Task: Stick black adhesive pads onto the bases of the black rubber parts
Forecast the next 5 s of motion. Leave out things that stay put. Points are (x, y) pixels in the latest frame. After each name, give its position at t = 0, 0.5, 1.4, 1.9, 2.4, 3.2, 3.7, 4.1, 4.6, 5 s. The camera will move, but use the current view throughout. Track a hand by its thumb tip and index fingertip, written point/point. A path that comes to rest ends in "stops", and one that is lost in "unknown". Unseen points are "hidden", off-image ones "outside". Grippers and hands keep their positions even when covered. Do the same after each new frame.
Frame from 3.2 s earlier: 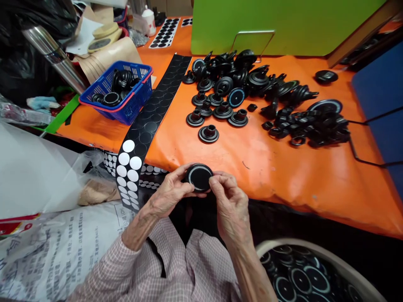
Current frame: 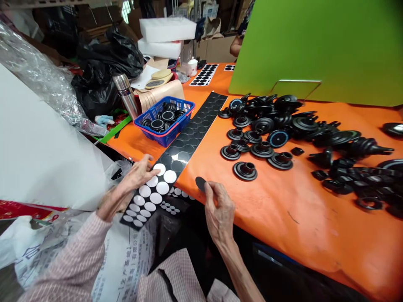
black round rubber part: (245, 170) (245, 170) (243, 203) (243, 213) (243, 214) (235, 214) (197, 156) hidden hidden hidden
black round adhesive pad: (201, 184) (247, 201) (273, 223) (249, 216) (247, 216) (239, 217) (197, 154) hidden hidden hidden
black round adhesive pad: hidden hidden hidden hidden hidden hidden hidden hidden (179, 167) (192, 165)
long backing strip of black pads: (180, 153) (187, 145) (187, 145) (187, 145) (187, 145) (187, 145) (187, 145) (181, 149) (182, 158) (185, 151)
left hand: (164, 170)/(159, 165) (238, 187)/(233, 189) (250, 208)/(250, 195) (249, 225)/(251, 204) (247, 224)/(251, 206) (242, 215)/(238, 203) (200, 146)/(196, 142) (167, 163)/(159, 157) (174, 170)/(172, 171) (167, 166)/(166, 166)
right hand: (206, 184)/(201, 188) (262, 204)/(254, 209) (293, 228)/(286, 233) (266, 221)/(258, 223) (263, 219)/(256, 223) (250, 217)/(251, 221) (203, 146)/(209, 160) (180, 164)/(176, 160) (179, 170)/(179, 164) (198, 167)/(192, 171)

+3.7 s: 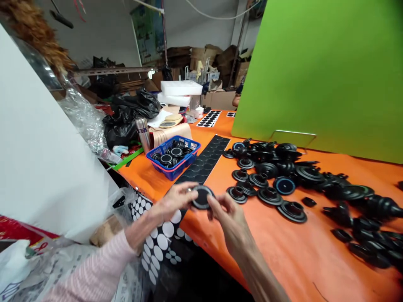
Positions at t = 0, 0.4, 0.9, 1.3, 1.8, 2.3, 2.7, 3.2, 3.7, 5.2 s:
black round rubber part: (237, 194) (237, 194) (237, 194) (237, 194) (237, 194) (236, 192) (243, 208) (240, 252) (247, 268) (238, 268)
black round adhesive pad: hidden hidden (184, 206) (197, 206) (227, 244) (317, 275) (289, 287) (279, 296) (257, 279) (245, 278)
long backing strip of black pads: (194, 175) (187, 185) (188, 196) (191, 188) stops
left hand: (205, 189)/(202, 183) (172, 199)/(166, 191) (179, 209)/(177, 209) (172, 203)/(171, 203) (228, 244)/(227, 245) (276, 208)/(269, 207) (250, 203)/(247, 204) (252, 257)/(245, 242) (259, 293)/(257, 260) (247, 279)/(240, 259)
right hand: (208, 191)/(214, 206) (185, 204)/(182, 198) (183, 209)/(185, 203) (203, 210)/(197, 212) (234, 248)/(229, 242) (341, 289)/(327, 287) (304, 300)/(292, 285) (297, 298)/outside (279, 287)/(269, 290) (262, 288)/(259, 292)

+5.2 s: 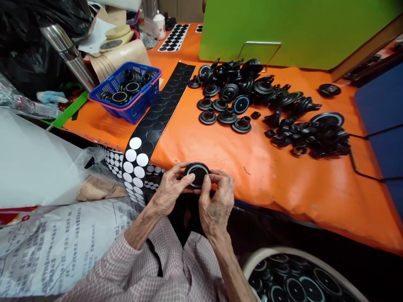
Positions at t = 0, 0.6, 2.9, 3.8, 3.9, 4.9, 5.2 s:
black round rubber part: (197, 175) (176, 179) hidden hidden hidden hidden hidden
black round rubber part: (208, 117) (208, 117) (208, 117) (211, 123) (211, 129) (199, 183) (200, 185)
black round adhesive pad: (197, 176) (171, 180) hidden hidden hidden hidden hidden
black round adhesive pad: hidden hidden hidden (223, 170) (221, 171) (209, 190) (202, 187)
left hand: (197, 175)/(195, 167) (173, 170)/(173, 170) (166, 166)/(162, 173) (216, 114)/(214, 113) (214, 116)/(213, 119) (199, 191)/(202, 172) (202, 195)/(206, 176)
right hand: (208, 178)/(206, 181) (178, 176)/(183, 182) (166, 183)/(167, 175) (232, 170)/(226, 171) (230, 171)/(224, 172) (220, 187)/(219, 192) (215, 186)/(212, 191)

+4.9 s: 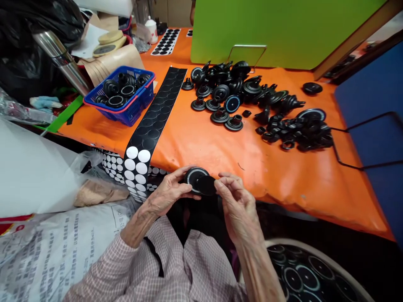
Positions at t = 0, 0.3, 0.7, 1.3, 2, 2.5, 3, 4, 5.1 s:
black round rubber part: (197, 180) (198, 183) (198, 183) (198, 180) (175, 161) hidden hidden hidden hidden
black round rubber part: (234, 123) (234, 123) (234, 123) (234, 123) (234, 123) (234, 123) (234, 123) (234, 123) (202, 157)
black round adhesive pad: (207, 185) (200, 183) (200, 183) (198, 182) (181, 166) hidden hidden hidden hidden
black round adhesive pad: hidden hidden hidden hidden hidden hidden hidden (151, 143) (218, 132)
long backing strip of black pads: (151, 128) (151, 128) (151, 128) (151, 128) (151, 128) (151, 128) (155, 135) (150, 123) (150, 123)
left hand: (197, 186)/(199, 168) (200, 190)/(203, 172) (199, 191)/(203, 173) (200, 182)/(200, 173) (180, 159)/(183, 157) (125, 110)/(122, 111) unknown
right hand: (216, 182)/(216, 187) (212, 181)/(209, 186) (210, 181)/(209, 186) (208, 179)/(207, 185) (186, 162)/(188, 169) (148, 113)/(149, 115) (155, 152)/(154, 145) (160, 152)/(154, 146) (226, 139)/(226, 138)

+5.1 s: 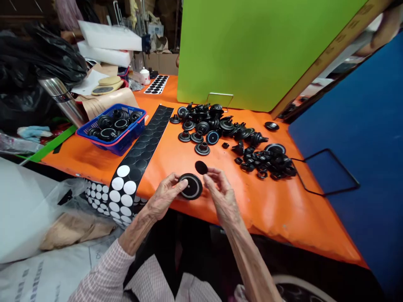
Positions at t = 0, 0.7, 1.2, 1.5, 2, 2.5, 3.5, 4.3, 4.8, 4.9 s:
black round rubber part: (190, 186) (185, 198) (188, 200) (189, 201) (188, 202) (185, 202) hidden hidden hidden hidden
black round adhesive pad: (201, 168) (198, 202) (189, 203) (188, 203) (187, 203) (184, 203) hidden hidden hidden hidden
black round adhesive pad: hidden hidden hidden hidden hidden hidden hidden (146, 182) (157, 181) (150, 188)
long backing strip of black pads: (139, 156) (139, 156) (139, 156) (139, 156) (139, 156) (139, 156) (139, 156) (141, 164) (140, 155) (140, 155)
left hand: (191, 181)/(188, 182) (185, 201)/(187, 189) (185, 209)/(188, 190) (186, 210)/(189, 192) (185, 207)/(189, 192) (182, 203)/(182, 193) (109, 127)/(108, 129) (136, 182)/(140, 171) (129, 173)/(124, 175) (144, 180)/(141, 187)
right hand: (208, 176)/(208, 172) (204, 202)/(207, 203) (200, 202)/(198, 207) (199, 202)/(197, 208) (196, 202)/(194, 207) (194, 204)/(193, 207) (132, 122)/(137, 124) (142, 184)/(144, 182) (160, 183)/(156, 185) (157, 191)/(150, 189)

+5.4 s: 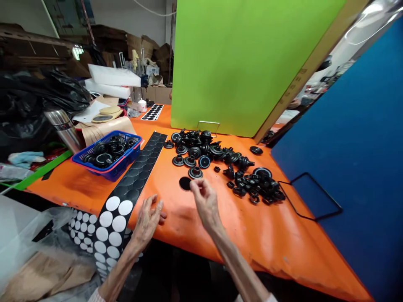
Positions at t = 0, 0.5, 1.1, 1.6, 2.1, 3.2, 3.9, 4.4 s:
black round rubber part: (196, 173) (189, 190) (176, 221) (180, 231) (182, 235) (179, 236) (134, 177) hidden
black round adhesive pad: (185, 183) (188, 199) (192, 226) (191, 237) (182, 237) (179, 238) (131, 177) hidden
left hand: (166, 202)/(161, 199) (168, 206)/(165, 200) (178, 222)/(177, 213) (179, 237)/(180, 218) (181, 247)/(185, 224) (179, 239)/(180, 227) (129, 171)/(130, 167) unknown

